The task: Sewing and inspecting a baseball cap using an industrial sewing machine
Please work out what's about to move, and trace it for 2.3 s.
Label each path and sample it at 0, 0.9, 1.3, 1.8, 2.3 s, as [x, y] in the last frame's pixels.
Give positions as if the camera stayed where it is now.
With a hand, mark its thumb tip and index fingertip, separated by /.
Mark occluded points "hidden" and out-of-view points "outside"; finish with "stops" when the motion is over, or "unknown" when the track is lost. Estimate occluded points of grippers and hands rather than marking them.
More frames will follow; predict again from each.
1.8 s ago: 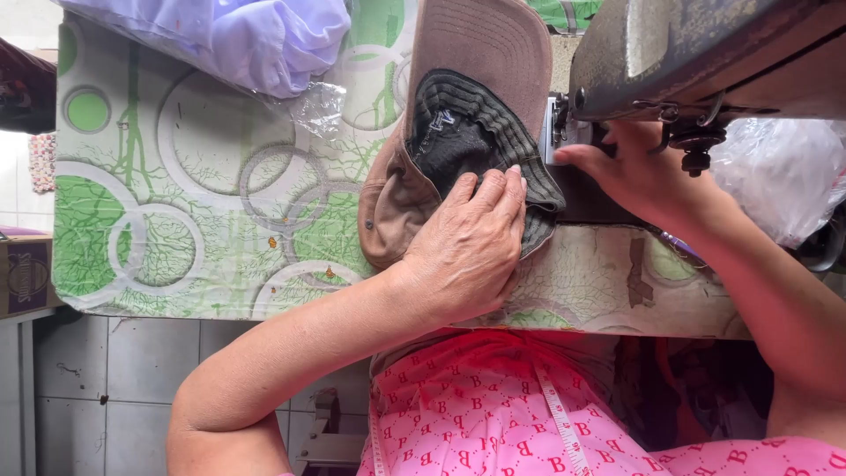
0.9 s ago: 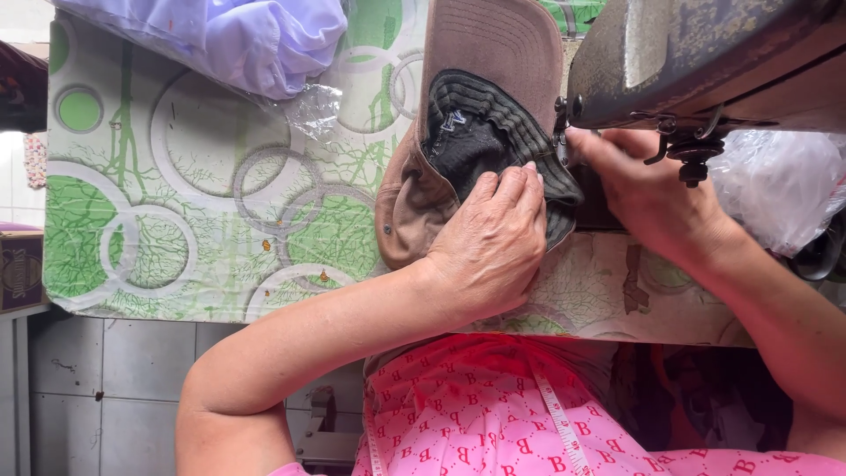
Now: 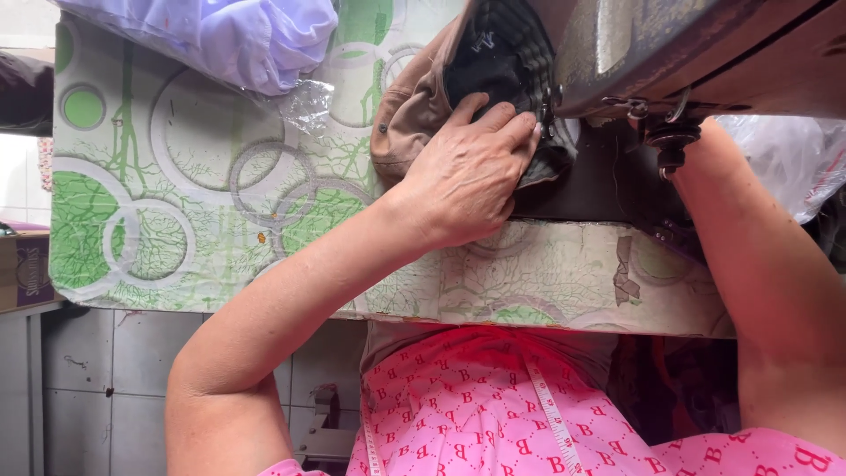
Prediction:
left hand: [509, 176]/[525, 137] [517, 177]/[545, 154] [504, 176]/[537, 146] [508, 171]/[534, 148] [509, 174]/[529, 154]
right hand: [544, 41]/[609, 42] [617, 117]/[642, 132] [610, 164]/[562, 134] [600, 160]/[563, 133] [601, 169]/[563, 136]

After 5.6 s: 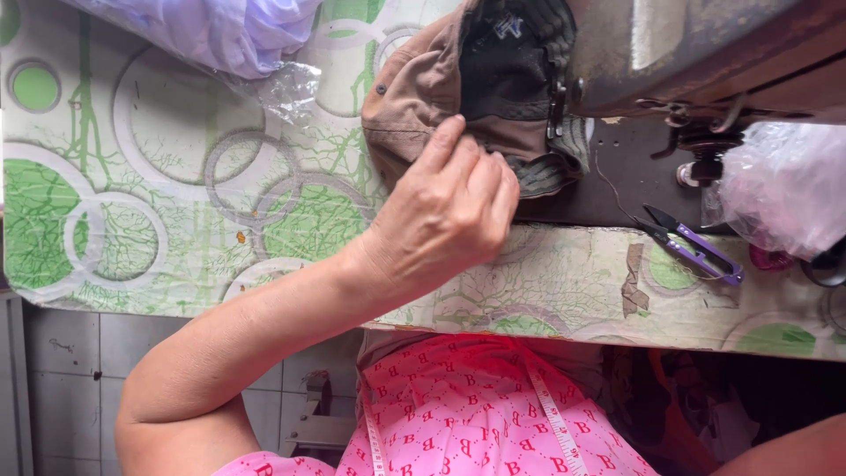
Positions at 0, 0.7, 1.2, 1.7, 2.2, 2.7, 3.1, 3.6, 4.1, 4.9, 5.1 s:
brown baseball cap: [478, 95] [486, 133] [489, 136] [491, 136] [492, 137] [493, 134] [491, 133] [491, 131] [493, 125] [488, 118] [488, 113]
left hand: [487, 168]/[499, 167] [574, 305]/[535, 270] [552, 247]/[524, 209] [554, 251]/[527, 209] [548, 249]/[560, 186] [549, 257]/[548, 193] [546, 255]/[552, 196] [545, 257]/[548, 202] [544, 253]/[548, 205] [542, 239]/[540, 202] [541, 232]/[537, 202]
right hand: [767, 288]/[770, 271] [560, 303]/[554, 245] [585, 274]/[576, 248] [588, 274]/[568, 252] [576, 269]/[552, 258] [574, 270]/[553, 260] [576, 211]/[571, 170] [567, 221]/[561, 161] [569, 218]/[554, 161] [563, 209]/[553, 155] [564, 202]/[553, 150]

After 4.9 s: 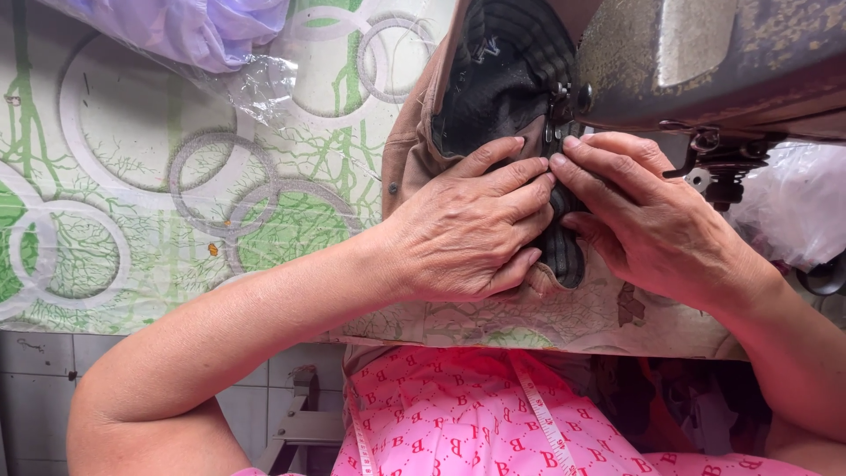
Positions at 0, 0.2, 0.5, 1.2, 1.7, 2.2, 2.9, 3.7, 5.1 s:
brown baseball cap: [486, 122] [486, 117] [485, 110] [483, 101] [484, 102] [484, 120] [494, 149] [483, 139] [483, 137]
left hand: [543, 253]/[541, 213] [542, 246]/[537, 213] [536, 241]/[533, 203] [536, 230]/[527, 201] [534, 230]/[525, 201] [559, 258]/[550, 249] [564, 299]/[550, 303] [529, 258]/[504, 218] [520, 246]/[512, 229]
right hand: [565, 219]/[555, 163] [566, 213]/[556, 158] [564, 203]/[558, 155] [567, 199]/[562, 155] [566, 196]/[558, 164] [563, 198]/[558, 173] [536, 243]/[555, 171] [535, 259]/[552, 173] [544, 250]/[563, 193]

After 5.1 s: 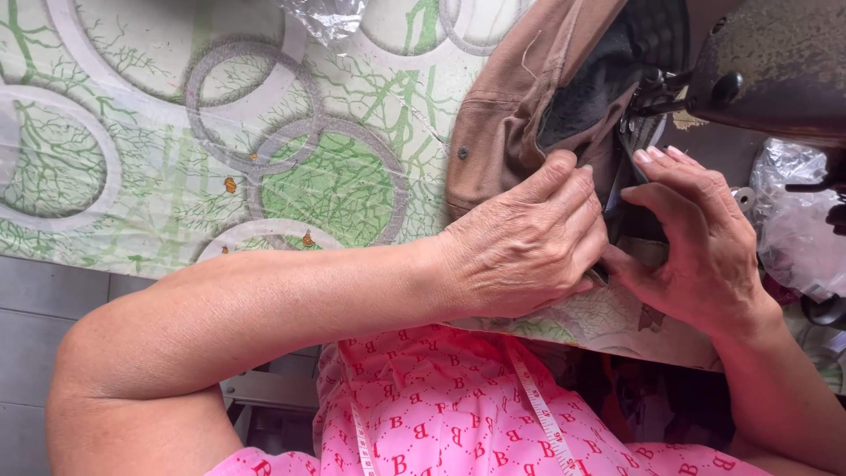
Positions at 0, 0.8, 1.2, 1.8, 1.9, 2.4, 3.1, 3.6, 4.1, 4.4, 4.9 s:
brown baseball cap: [566, 116] [567, 114] [568, 114] [569, 112] [569, 113] [575, 111] [579, 102] [585, 93] [587, 71] [590, 61] [580, 68]
left hand: [594, 240]/[581, 221] [596, 277]/[584, 209] [596, 277]/[588, 206] [605, 280]/[593, 205] [604, 279]/[592, 208] [614, 278]/[603, 210] [640, 276]/[619, 185] [640, 264]/[618, 175] [635, 239]/[612, 161] [628, 233]/[622, 139] [604, 221]/[594, 166]
right hand: [598, 248]/[632, 191] [588, 249]/[639, 186] [591, 253]/[664, 169] [595, 247]/[635, 178] [595, 248]/[632, 178] [599, 244]/[630, 180] [603, 243]/[633, 185] [604, 236]/[633, 177] [608, 223]/[634, 161] [609, 212]/[638, 151] [606, 208]/[634, 149]

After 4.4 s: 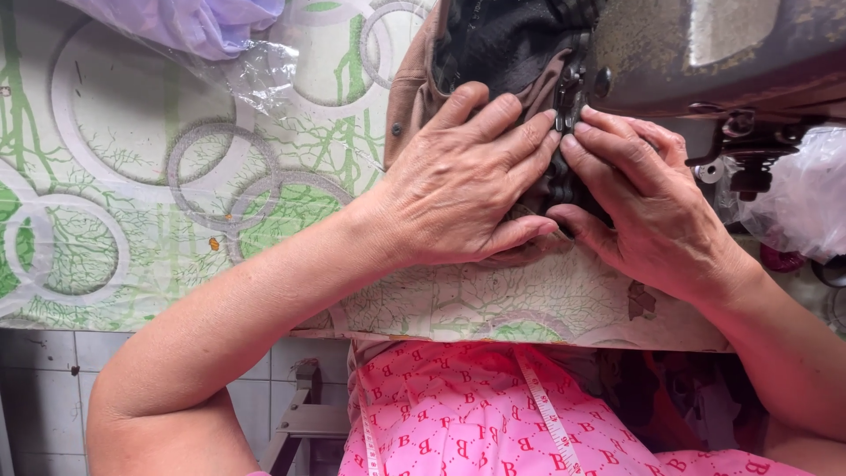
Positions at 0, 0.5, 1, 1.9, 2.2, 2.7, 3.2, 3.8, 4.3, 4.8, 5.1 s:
brown baseball cap: [494, 77] [492, 84] [496, 83] [500, 99] [501, 118] [507, 135] [495, 105] [495, 102] [503, 106] [493, 109] [497, 111]
left hand: [560, 230]/[544, 140] [543, 220]/[524, 170] [542, 221]/[534, 171] [551, 223]/[544, 219] [571, 265]/[563, 270] [584, 294]/[567, 299] [580, 264]/[544, 188] [564, 256]/[539, 164] [568, 269]/[538, 192] [557, 222]/[547, 191] [558, 255]/[539, 189]
right hand: [555, 209]/[565, 147] [552, 206]/[564, 146] [556, 207]/[571, 149] [568, 210]/[575, 156] [597, 176]/[580, 156] [557, 223]/[574, 159] [562, 222]/[566, 187] stops

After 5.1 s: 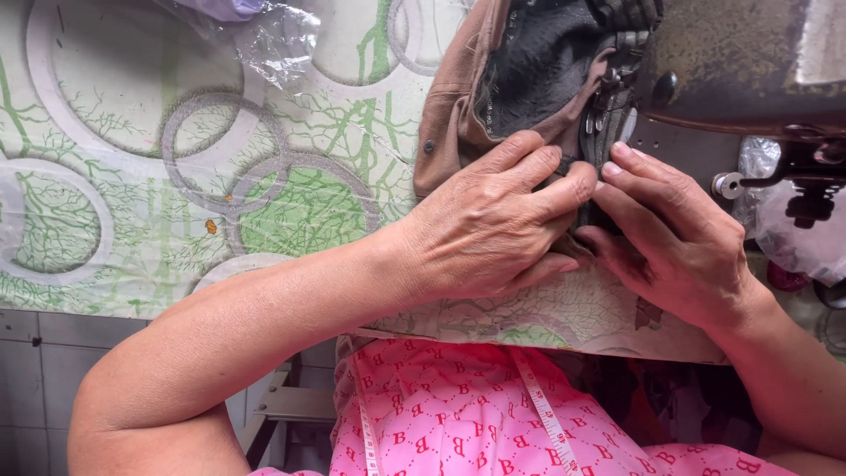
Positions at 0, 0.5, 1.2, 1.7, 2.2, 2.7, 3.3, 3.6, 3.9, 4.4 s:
brown baseball cap: [531, 108] [526, 107] [537, 93] [535, 78] [536, 59] [541, 47] [536, 38] [538, 36] [545, 32] [544, 40]
left hand: [583, 265]/[569, 195] [586, 263]/[589, 180] [586, 256]/[587, 182] [587, 246]/[575, 180] [583, 230]/[575, 166] [586, 216]/[576, 152] [591, 199]/[568, 140] [593, 192]/[585, 121] [601, 193]/[588, 128] [596, 196]/[589, 152]
right hand: [588, 224]/[596, 192] [589, 228]/[603, 191] [591, 228]/[605, 180] [587, 219]/[599, 175] [589, 208]/[604, 161] [591, 193]/[606, 147] [590, 178]/[610, 137] [593, 174]/[612, 131] [604, 172]/[612, 141] [623, 173]/[605, 146]

